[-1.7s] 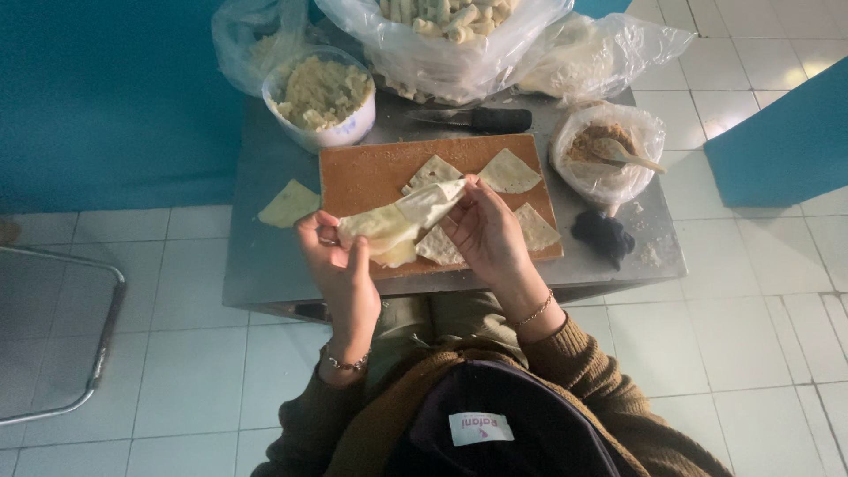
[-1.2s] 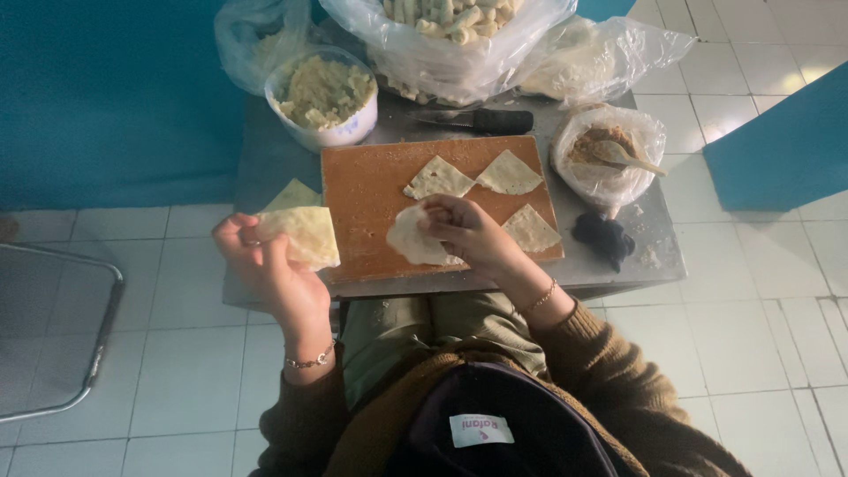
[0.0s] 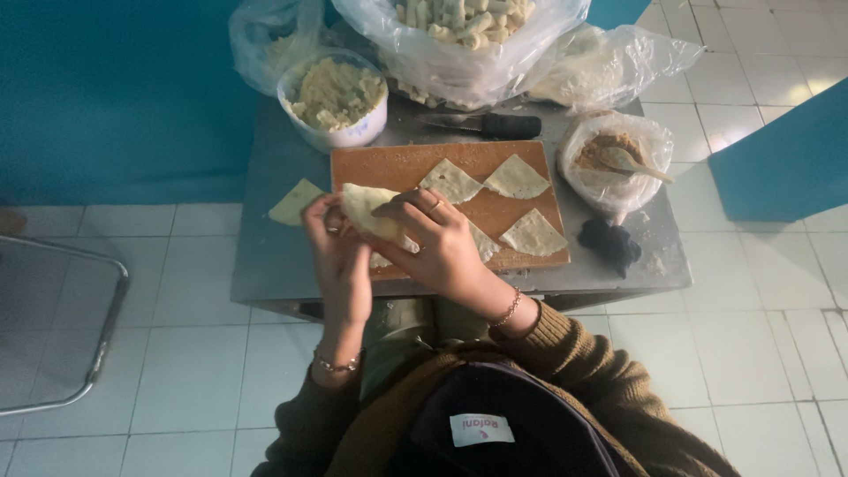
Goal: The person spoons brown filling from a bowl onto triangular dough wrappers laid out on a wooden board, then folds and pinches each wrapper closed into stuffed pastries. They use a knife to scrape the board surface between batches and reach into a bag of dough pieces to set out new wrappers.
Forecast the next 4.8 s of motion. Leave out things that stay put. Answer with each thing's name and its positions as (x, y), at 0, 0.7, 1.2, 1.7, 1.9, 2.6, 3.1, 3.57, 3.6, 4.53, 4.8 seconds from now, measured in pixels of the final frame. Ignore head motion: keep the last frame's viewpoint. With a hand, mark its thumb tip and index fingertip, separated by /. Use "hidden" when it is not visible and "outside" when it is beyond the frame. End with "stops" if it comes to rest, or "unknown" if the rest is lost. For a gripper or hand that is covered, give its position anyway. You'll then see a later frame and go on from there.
stack of dough wrappers: (371, 212) (380, 237) (355, 244) (343, 254) (334, 262) (297, 227) (311, 193) (301, 200) stops
triangular dough wrapper: hidden (413, 213) (416, 210) (425, 201) (432, 192) (366, 176) (371, 181) stops
small dough wrapper scrap: hidden hidden hidden hidden hidden hidden hidden hidden hidden (279, 62) (268, 37)
left hand: (364, 235)/(334, 194) (372, 239)/(345, 201) (336, 248)/(312, 201) (323, 254)/(301, 201) (312, 254)/(295, 198) (280, 223)/(269, 193) (299, 188)/(296, 179) (275, 66)/(282, 45) (271, 54)/(282, 31) (285, 73)/(280, 57) (266, 20)/(258, 23)
right hand: (377, 241)/(383, 213) (434, 192)/(428, 190) (445, 183)/(435, 183) (452, 177)/(443, 178) (459, 174)/(446, 175) (380, 184)/(386, 181) (386, 206)/(379, 189) (418, 205)/(408, 181) (419, 206)/(409, 183) (457, 199)/(445, 181) (462, 200)/(451, 183)

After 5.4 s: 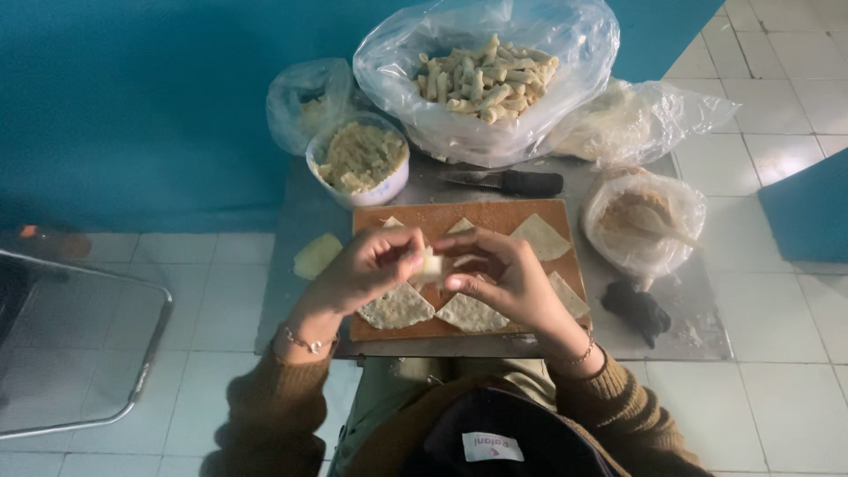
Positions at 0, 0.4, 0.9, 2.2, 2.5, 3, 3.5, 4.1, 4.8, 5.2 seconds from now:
small dough wrapper scrap: (428, 266) (432, 292) (425, 293) (445, 303) (421, 298) (407, 294) (406, 294) (396, 291) (432, 299) (405, 251)
left hand: (420, 261)/(409, 275) (410, 287)/(405, 295) (399, 295)/(402, 295) (444, 306)/(437, 301) (421, 304)/(413, 286) (411, 299)/(404, 281) (412, 298)/(404, 281) (394, 294)/(389, 276) (414, 292)/(428, 268) (403, 240)/(409, 241)
right hand: (450, 282)/(441, 246) (465, 289)/(456, 278) (456, 304)/(454, 263) (469, 287)/(470, 279) (470, 245)/(474, 239) (467, 244)/(463, 236) (467, 242)/(476, 233) (490, 256)/(460, 240) (430, 283)/(412, 247) (473, 266)/(463, 225)

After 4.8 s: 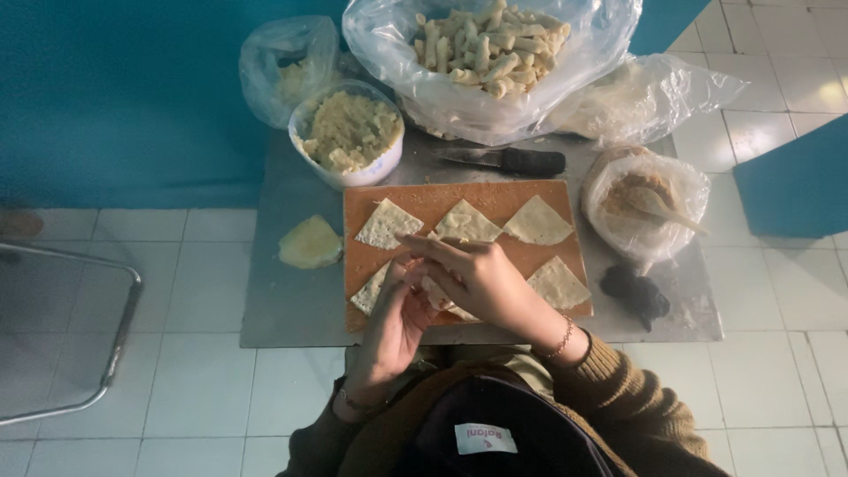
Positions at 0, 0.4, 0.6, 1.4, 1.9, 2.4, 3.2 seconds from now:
small dough wrapper scrap: (427, 284) (399, 235) (321, 68) (274, 50) stops
left hand: (409, 277)/(422, 252) (398, 223)/(403, 223) (313, 63)/(314, 61) (280, 87)/(285, 105) (263, 108)/(279, 117) (263, 237)/(261, 214) (332, 246)/(324, 225)
right hand: (426, 268)/(408, 232) (471, 251)/(463, 208) (469, 267)/(460, 224) (486, 259)/(474, 248) (364, 159)/(363, 127) (349, 129)/(354, 102) (397, 171)/(384, 137)

